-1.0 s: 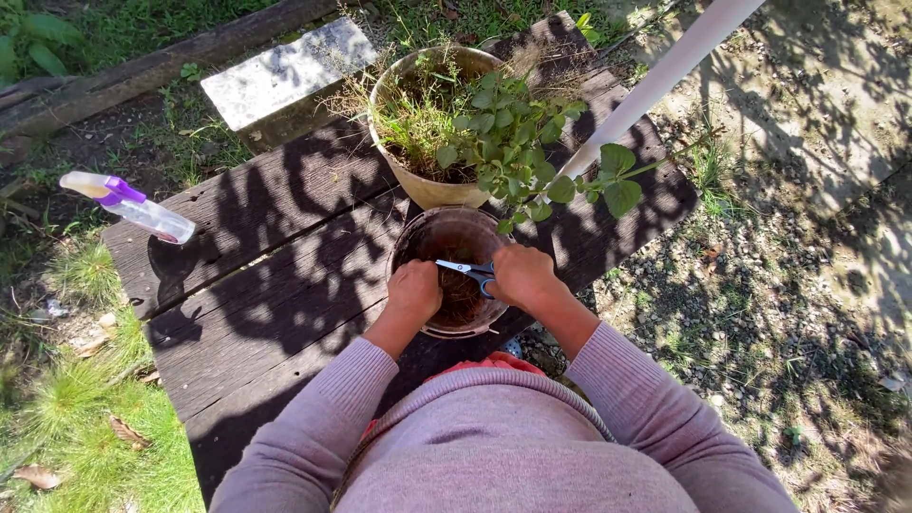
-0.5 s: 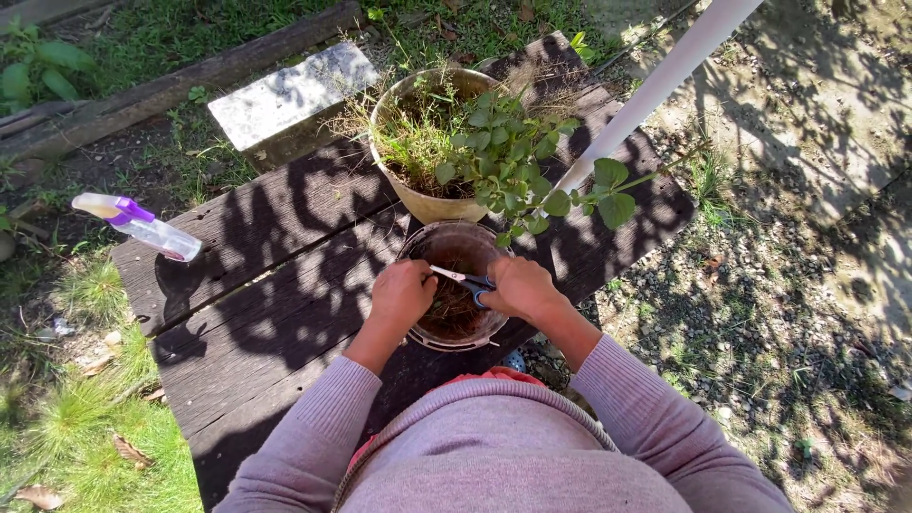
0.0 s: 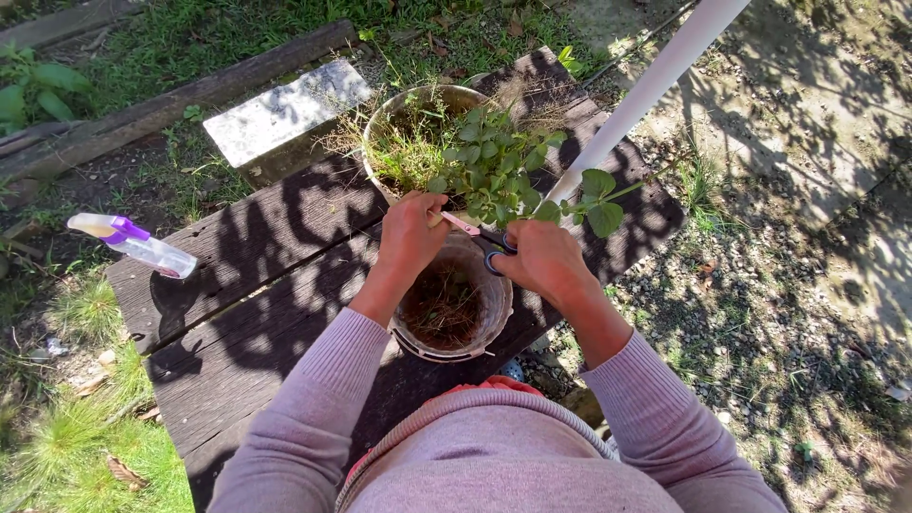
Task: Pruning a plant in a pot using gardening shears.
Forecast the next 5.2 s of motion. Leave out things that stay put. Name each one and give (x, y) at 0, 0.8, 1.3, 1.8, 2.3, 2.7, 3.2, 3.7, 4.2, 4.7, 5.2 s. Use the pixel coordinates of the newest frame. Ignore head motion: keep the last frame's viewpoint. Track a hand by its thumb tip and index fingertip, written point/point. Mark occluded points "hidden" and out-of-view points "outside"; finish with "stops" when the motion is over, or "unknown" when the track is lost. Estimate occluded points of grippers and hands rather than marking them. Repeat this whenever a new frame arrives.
blue-handled scissors: (482, 235) (486, 219) (477, 217) (482, 256) (493, 206) (479, 192) (474, 191) (484, 203) (473, 270) (470, 283) (474, 274)
left hand: (447, 221)/(443, 200) (452, 198)/(444, 194) (450, 197)/(442, 199) (449, 257)/(442, 261) (434, 204)/(432, 203) (439, 171)/(434, 173) (438, 175)/(437, 176) (433, 183)/(430, 188) (448, 262)/(443, 266) (454, 270)/(449, 268) (465, 269)/(461, 264)
right hand: (496, 265)/(515, 249) (500, 246)/(521, 215) (491, 243)/(511, 213) (500, 273)/(514, 254) (510, 232)/(527, 217) (498, 213)/(515, 192) (498, 214)/(510, 196) (507, 219)/(517, 204) (486, 289)/(505, 267) (480, 300)/(496, 294) (471, 293)/(485, 304)

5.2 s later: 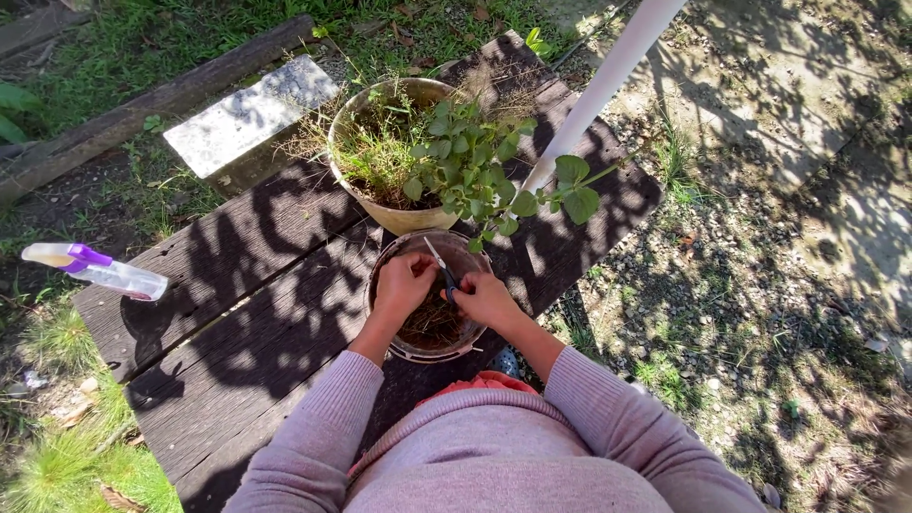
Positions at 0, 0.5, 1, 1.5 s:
blue-handled scissors: (446, 272) (457, 280) (501, 274) (515, 264)
left hand: (436, 267)/(432, 263) (437, 279)/(436, 272) (469, 232)/(484, 243) (478, 221)/(479, 222)
right hand: (444, 292)/(460, 301) (464, 296)/(478, 286) (513, 293)/(526, 288) (516, 283)/(534, 293)

